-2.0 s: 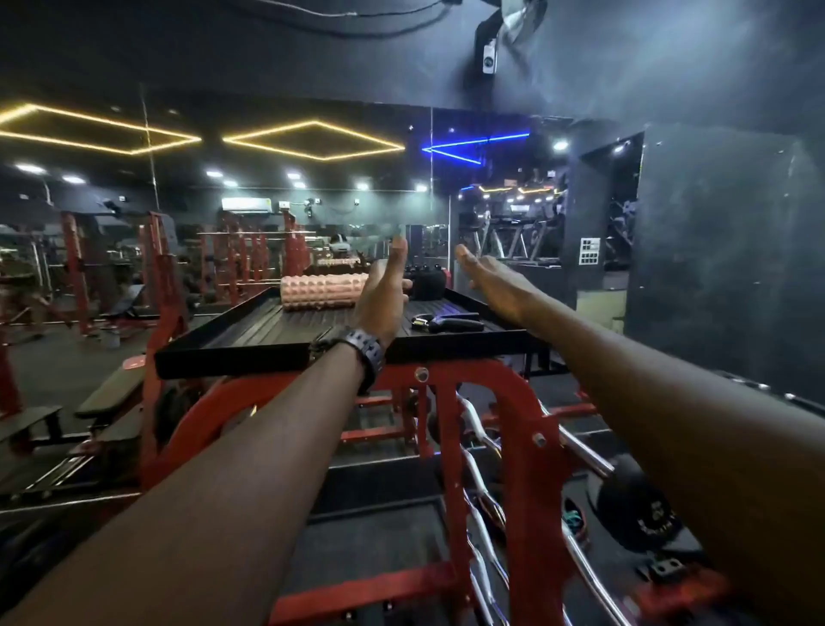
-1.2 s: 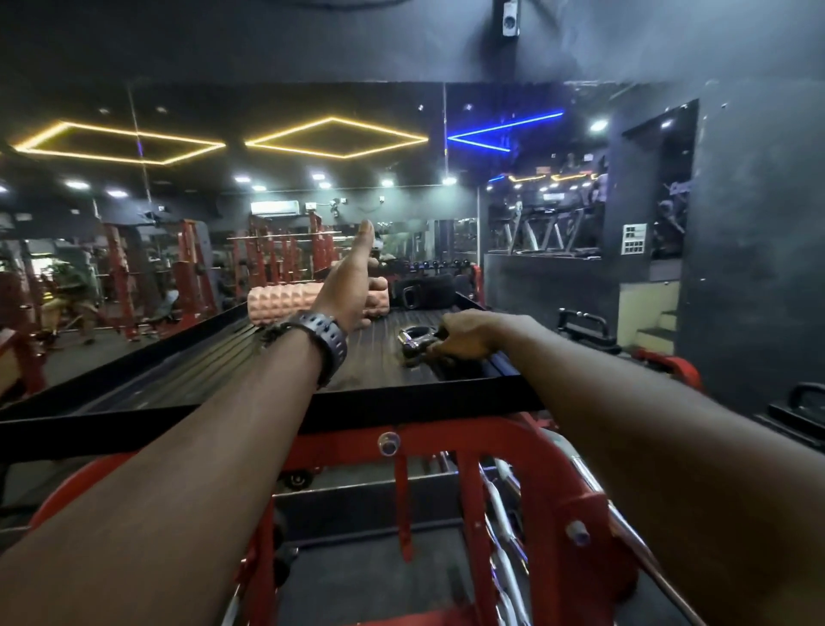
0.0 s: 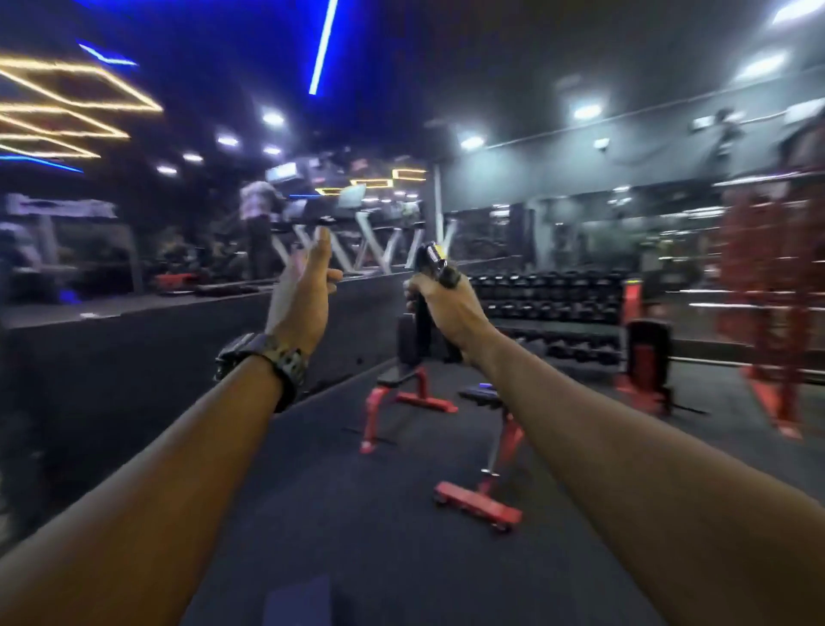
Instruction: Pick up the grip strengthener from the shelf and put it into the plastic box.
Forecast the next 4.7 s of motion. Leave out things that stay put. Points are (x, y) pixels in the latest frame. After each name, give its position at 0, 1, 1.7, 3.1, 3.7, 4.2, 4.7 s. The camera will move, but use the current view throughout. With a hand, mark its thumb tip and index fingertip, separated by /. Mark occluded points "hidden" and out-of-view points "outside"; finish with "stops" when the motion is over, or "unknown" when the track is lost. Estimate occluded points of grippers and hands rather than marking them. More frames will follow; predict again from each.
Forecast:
black grip strengthener: (431, 297) (768, 322) hidden hidden hidden hidden hidden
left hand: (324, 230)/(342, 257) (644, 254)/(654, 270) unknown
right hand: (407, 286)/(408, 291) (736, 303)/(741, 306) unknown

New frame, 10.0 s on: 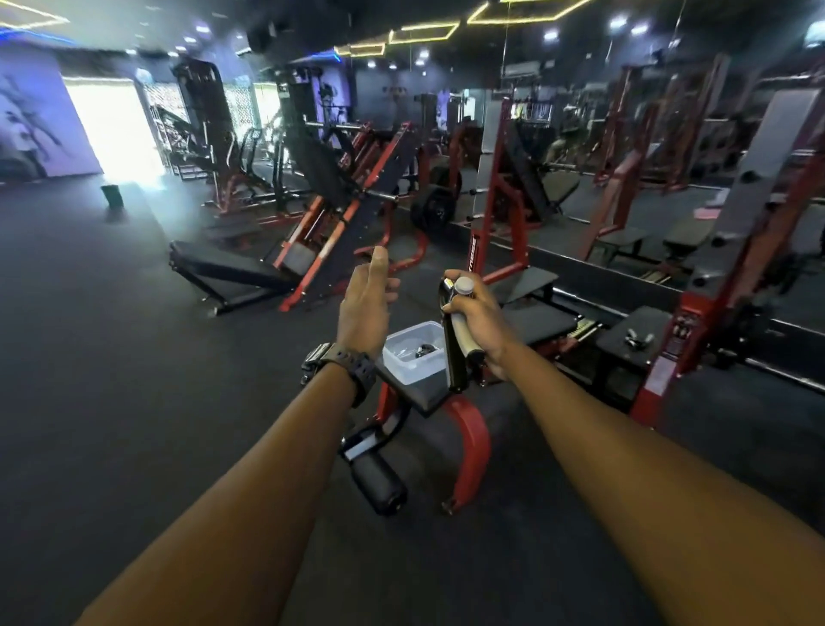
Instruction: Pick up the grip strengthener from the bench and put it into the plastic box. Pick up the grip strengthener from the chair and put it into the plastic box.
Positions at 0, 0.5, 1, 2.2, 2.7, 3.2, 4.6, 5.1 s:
grey and black grip strengthener: (458, 328) (474, 295) (447, 273) (403, 364) (420, 290) hidden hidden hidden
left hand: (379, 249)/(401, 272) (447, 248)/(455, 265) (415, 243)/(422, 256) (388, 300)/(394, 311) (386, 247)/(391, 258) (379, 203)/(362, 224) unknown
right hand: (446, 310)/(441, 279) (463, 282)/(455, 263) (437, 269)/(430, 258) (404, 354)/(406, 356) (391, 262)/(393, 268) (368, 211)/(363, 233) unknown

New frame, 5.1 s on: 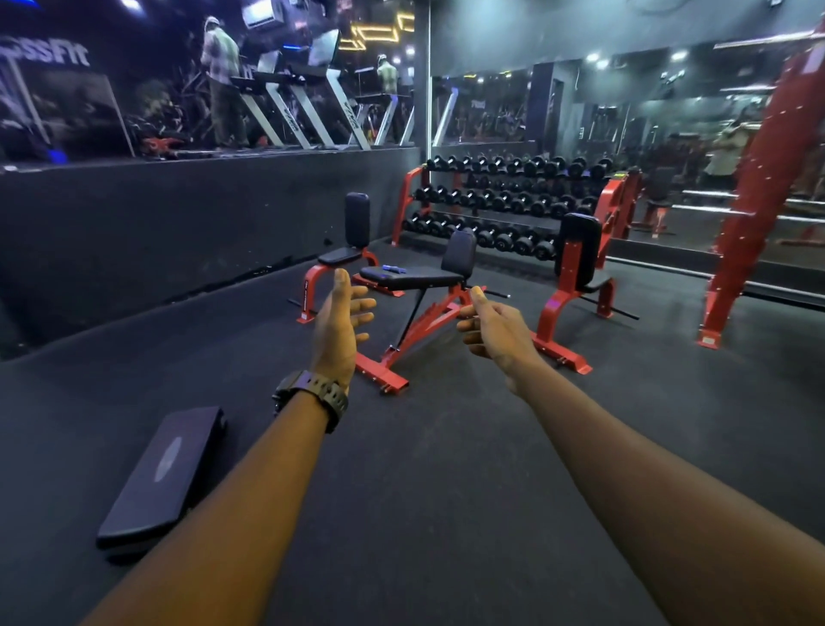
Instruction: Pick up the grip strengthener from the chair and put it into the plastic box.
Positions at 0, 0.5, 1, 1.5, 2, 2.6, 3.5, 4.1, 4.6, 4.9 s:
blue grip strengthener: (393, 268) (393, 268) (393, 268) (393, 268) (393, 268) (390, 266) (334, 188) (357, 198) (408, 237) (441, 243)
left hand: (340, 270)/(368, 286) (378, 218)/(393, 234) (403, 199)/(410, 210) (393, 199)/(399, 209) (385, 210)/(390, 218) (372, 222)/(376, 230) (321, 177)/(318, 186) (369, 189)/(351, 202) (501, 208)/(476, 232) (556, 221)/(540, 260)
right hand: (472, 285)/(457, 313) (450, 228)/(440, 248) (445, 211)/(440, 225) (420, 209)/(418, 220) (403, 223)/(403, 231) (388, 260)/(393, 262) (331, 185)/(329, 188) (342, 194)/(340, 200) (392, 245)/(398, 258) (427, 266)/(443, 281)

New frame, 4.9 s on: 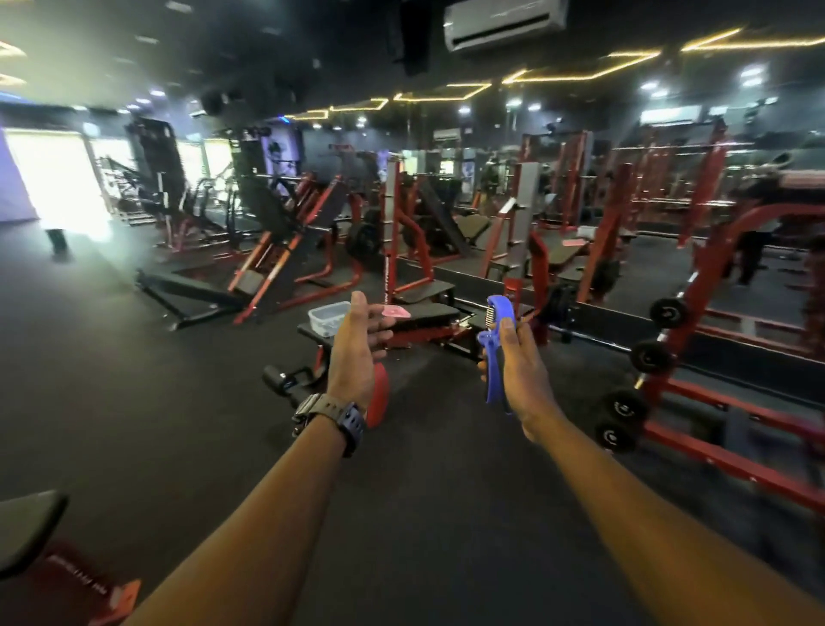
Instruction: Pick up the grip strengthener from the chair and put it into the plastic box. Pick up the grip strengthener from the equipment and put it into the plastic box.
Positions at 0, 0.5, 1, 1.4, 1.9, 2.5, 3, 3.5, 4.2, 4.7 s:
blue grip strengthener: (496, 346) (376, 264) (376, 245) (363, 237) (346, 239) (337, 265) (329, 307) (339, 262) hidden hidden
left hand: (357, 293)/(392, 308) (324, 244)/(345, 257) (343, 234)/(356, 244) (338, 236)/(347, 242) (321, 238)/(330, 244) (322, 254)/(327, 262) (318, 279)/(323, 286) (344, 233)/(350, 241) (423, 215)/(431, 224) (438, 222)/(446, 233)
right hand: (506, 321)/(487, 331) (385, 255)/(376, 266) (378, 246)/(372, 256) (363, 244)/(359, 249) (348, 252)/(345, 251) (336, 279)/(334, 279) (334, 317)/(328, 319) (363, 257)/(364, 258) (446, 224)/(444, 232) (462, 238)/(458, 244)

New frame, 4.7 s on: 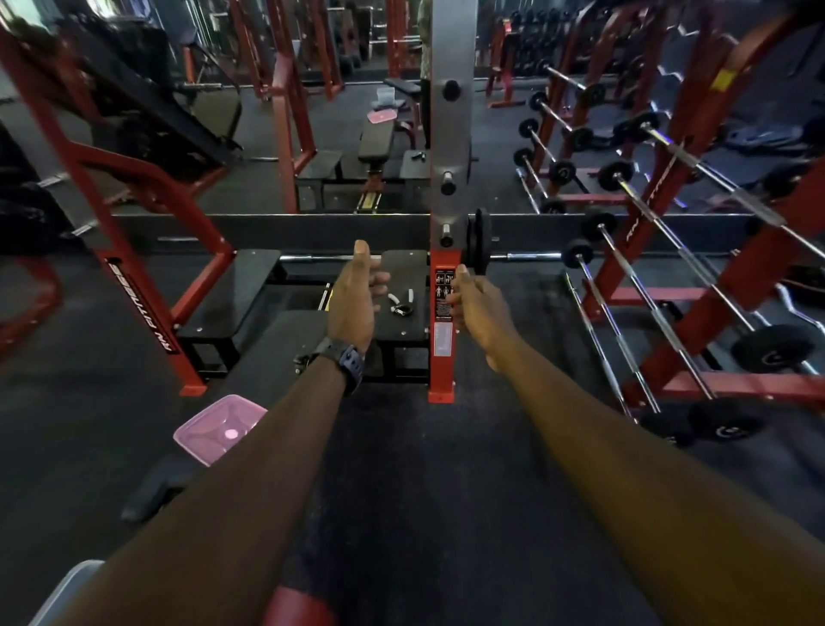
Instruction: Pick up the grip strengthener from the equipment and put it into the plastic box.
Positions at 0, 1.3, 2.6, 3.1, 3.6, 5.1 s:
grey and black grip strengthener: (401, 303) (401, 303) (402, 303) (371, 229) (278, 158) outside
left hand: (363, 244)/(387, 264) (368, 193)/(378, 211) (396, 305)/(409, 298) (373, 227)/(376, 229) (284, 154)/(287, 156) outside
right hand: (462, 270)/(448, 289) (397, 224)/(392, 234) (413, 288)/(409, 297) (396, 218)/(391, 225) (309, 148)/(302, 160) outside

